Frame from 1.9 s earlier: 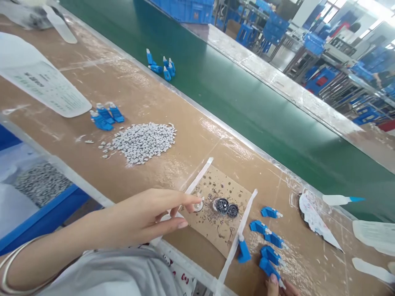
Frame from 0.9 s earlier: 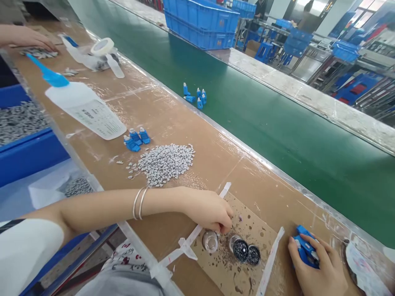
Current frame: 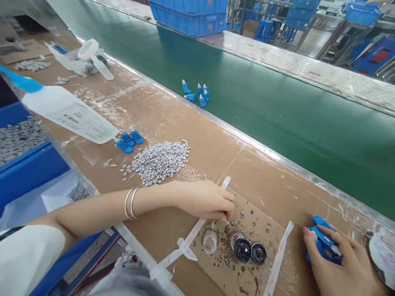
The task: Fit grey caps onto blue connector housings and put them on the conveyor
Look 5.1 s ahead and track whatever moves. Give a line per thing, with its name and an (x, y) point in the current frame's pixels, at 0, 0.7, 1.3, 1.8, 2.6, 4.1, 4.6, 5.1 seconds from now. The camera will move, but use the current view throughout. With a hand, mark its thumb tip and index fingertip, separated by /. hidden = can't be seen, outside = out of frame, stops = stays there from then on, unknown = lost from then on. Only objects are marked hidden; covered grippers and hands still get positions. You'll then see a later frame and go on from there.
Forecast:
bunch of blue connector housings: (324, 240) (332, 163) outside stops
white patterned cloth: (384, 253) (384, 253) outside outside outside outside outside outside
small grey cap: (228, 220) (228, 208) hidden hidden hidden hidden outside outside
left hand: (223, 218)/(223, 221) (224, 205)/(222, 210) (209, 271)/(202, 286) outside outside outside outside outside
right hand: (309, 226)/(319, 224) (324, 154)/(330, 155) (381, 271)/(384, 265) outside outside unknown

